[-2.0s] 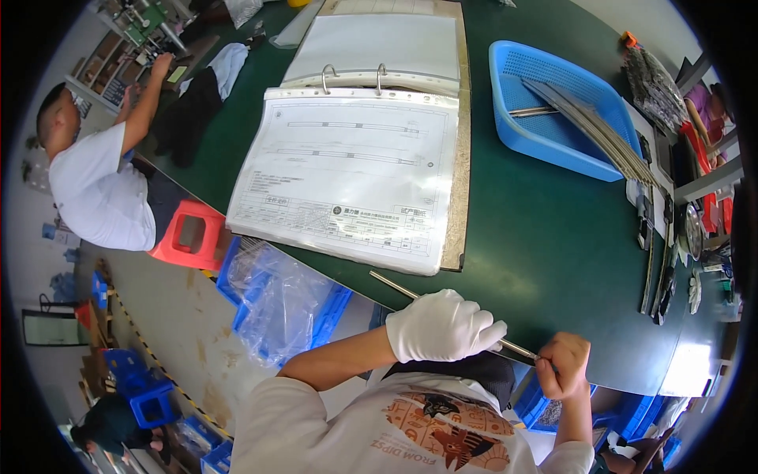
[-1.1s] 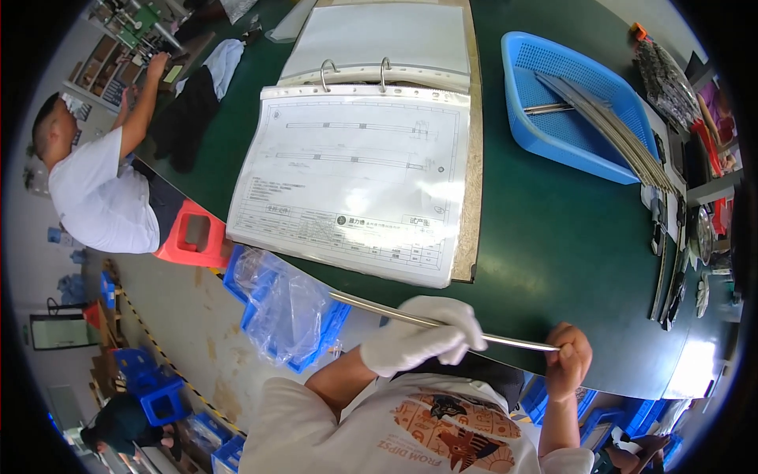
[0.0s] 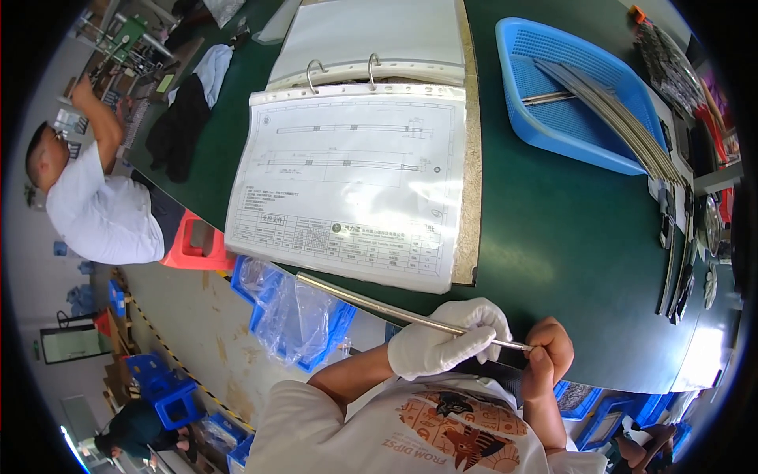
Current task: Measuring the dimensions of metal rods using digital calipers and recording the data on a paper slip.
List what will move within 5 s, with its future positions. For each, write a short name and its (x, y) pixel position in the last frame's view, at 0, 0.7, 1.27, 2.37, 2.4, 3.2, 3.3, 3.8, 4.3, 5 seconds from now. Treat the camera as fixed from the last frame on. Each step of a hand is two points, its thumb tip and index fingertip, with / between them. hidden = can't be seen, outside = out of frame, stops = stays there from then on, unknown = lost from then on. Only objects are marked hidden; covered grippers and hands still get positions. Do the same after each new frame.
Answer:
steel rod: (415, 319) (423, 301) (424, 312) hidden hidden hidden hidden hidden hidden hidden
empty blue crate with plastic liner: (301, 320) (301, 320) (301, 320) (301, 320) (301, 320) (301, 320) (301, 320) (301, 320) (301, 320) (286, 305)
left hand: (492, 331)/(496, 344) (496, 319)/(498, 334) (502, 329)/(501, 334) (582, 97)/(576, 116) (580, 94)/(571, 114) (344, 348)/(338, 350) (378, 337)/(377, 340) (397, 308)/(402, 308) (354, 308)/(361, 306) (301, 303)/(307, 307)
right hand: (535, 351)/(531, 350) (539, 337)/(536, 340) (542, 333)/(540, 338) (511, 370)/(514, 370) (511, 371)/(513, 372) (576, 333)/(572, 338) (571, 325)/(569, 330) (537, 308)/(542, 313) (538, 305)/(550, 311) (535, 318)/(544, 324)

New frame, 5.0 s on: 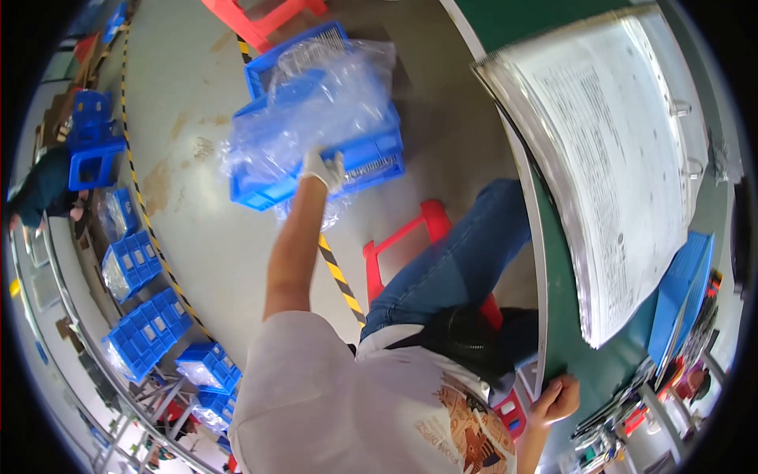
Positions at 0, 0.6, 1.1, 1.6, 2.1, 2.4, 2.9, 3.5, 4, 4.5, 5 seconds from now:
empty blue crate with plastic liner: (308, 136) (266, 99) (236, 118) (237, 148) (283, 181) (297, 186) (309, 199) (272, 222) (246, 327) (238, 318) (236, 304)
left hand: (319, 145)/(322, 154) (231, 133)/(244, 133) (206, 180)/(218, 182) (230, 174)/(235, 182) (301, 209)/(306, 214) (326, 222)/(330, 219) (346, 229)/(349, 231) (300, 258)/(296, 254) (267, 337)/(269, 327) (264, 326)/(265, 318) (259, 327)/(269, 316)
right hand: (560, 377)/(554, 384) (557, 379)/(552, 381) (558, 374)/(552, 375) (582, 357)/(582, 352) (492, 234)/(494, 225) (489, 220)/(488, 215) (515, 217)/(512, 213) (481, 176)/(488, 175) (436, 153)/(439, 140) (506, 196)/(506, 185) (549, 276)/(551, 274)

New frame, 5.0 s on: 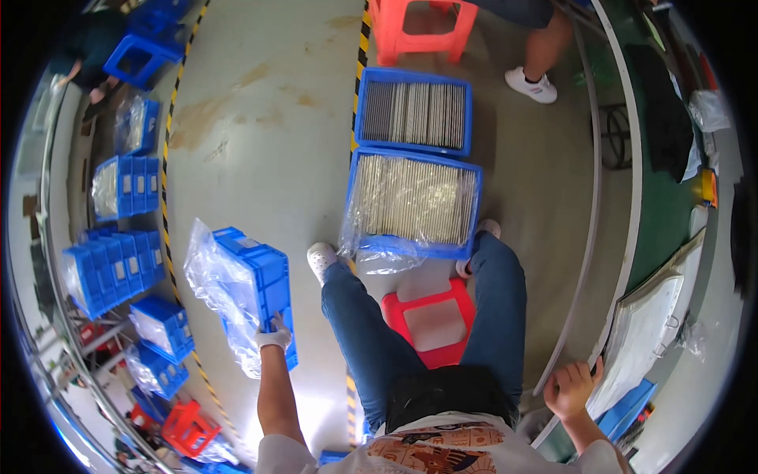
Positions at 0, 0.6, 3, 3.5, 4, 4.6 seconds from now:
empty blue crate with plastic liner: (246, 294) (217, 237) (340, 206) stops
clear plastic liner bag for rods: (409, 207) (409, 207) (415, 217) (402, 203) (395, 215) (400, 207)
left hand: (255, 322)/(268, 314) (209, 288)/(223, 287) (356, 208)/(386, 189) (338, 137)/(353, 124) (337, 235)/(348, 222) (336, 172)/(334, 163)
right hand: (556, 377)/(559, 377) (529, 385)/(537, 381) unknown

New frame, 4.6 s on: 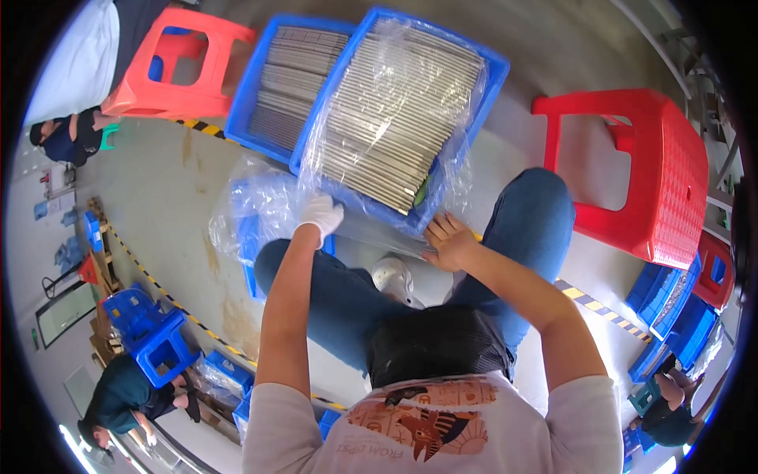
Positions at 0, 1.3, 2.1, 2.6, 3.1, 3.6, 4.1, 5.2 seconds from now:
clear plastic liner bag for rods: (391, 136) (411, 96) (413, 101) (393, 119) stops
green paper slip: (423, 192) hidden hidden hidden hidden (389, 97) (238, 26) (300, 24)
left hand: (336, 205)/(327, 204) (398, 97)/(400, 75) (443, 213)/(434, 176) (434, 221)/(433, 210) (431, 210)/(426, 208) (410, 154)/(374, 109) (111, 140)/(177, 42) (129, 103)/(176, 63)
right hand: (428, 257)/(425, 230) (470, 85)/(508, 53) (460, 120)/(467, 86) (432, 187)/(437, 180) (434, 196)/(434, 178) (390, 127)/(388, 102) outside outside/(371, 23)

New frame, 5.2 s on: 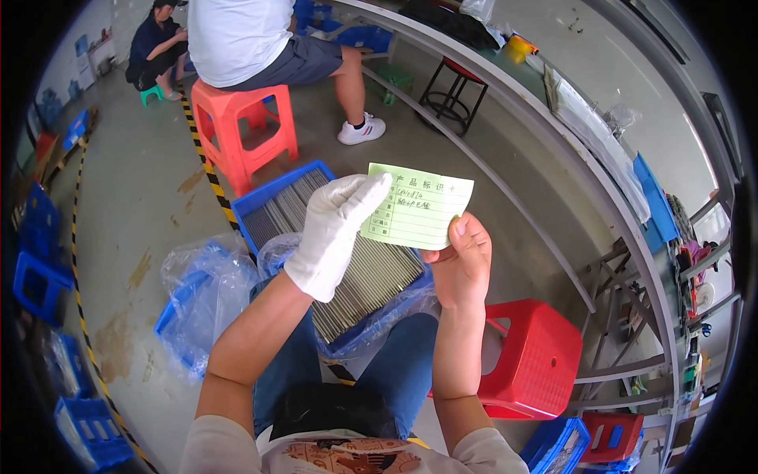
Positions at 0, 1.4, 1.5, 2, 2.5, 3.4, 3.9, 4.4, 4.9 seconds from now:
green paper slip: (415, 206) (482, 77) (487, 76) (504, 92) (527, 70) (640, 246) stops
left hand: (380, 178)/(392, 185) (482, 59)/(474, 69) (485, 61)/(475, 71) (489, 76)/(474, 88) (530, 55)/(507, 53) (624, 285)/(630, 270) (631, 297)/(631, 269) stops
right hand: (458, 219)/(439, 223) (500, 360)/(519, 350) (495, 364)/(509, 359) (555, 336)/(549, 344) (588, 349)/(565, 357) (651, 301)/(655, 287) (688, 333)/(694, 333) (699, 340)/(707, 334) (683, 344)/(691, 332)

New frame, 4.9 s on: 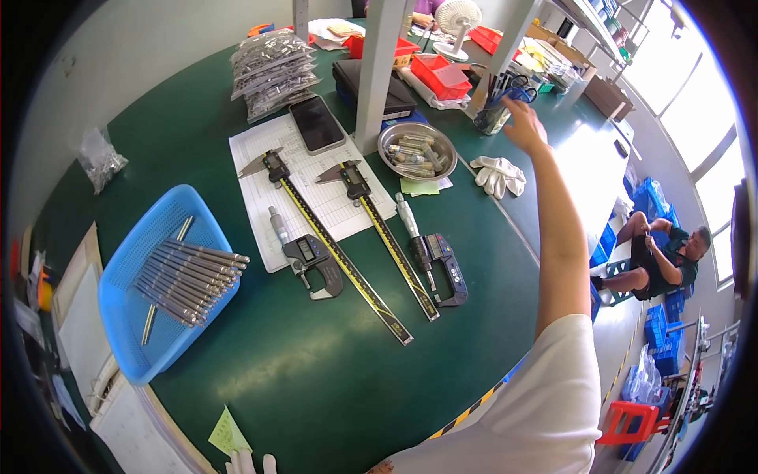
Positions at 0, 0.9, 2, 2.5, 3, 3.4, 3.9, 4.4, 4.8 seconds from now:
green paper slip: (229, 434) (229, 434) (229, 434) (229, 434) (229, 434) (247, 422) (263, 420) stops
black pen: hidden hidden hidden hidden hidden (440, 143) (273, 423) (292, 426) (295, 431)
left hand: outside/(267, 458) outside/(263, 457) outside/(269, 458) (308, 473)/(275, 448) (236, 472)/(212, 455) (226, 410)/(241, 403) (255, 413)/(253, 400) (257, 419)/(252, 399) (256, 420)/(252, 399)
right hand: (507, 129)/(501, 98) (499, 110)/(514, 92) (509, 101)/(515, 92) (515, 86)/(519, 84) (574, 57)/(587, 58) (468, 163)/(457, 152) (249, 433)/(266, 433) (272, 431)/(272, 429) (271, 427)/(277, 431)

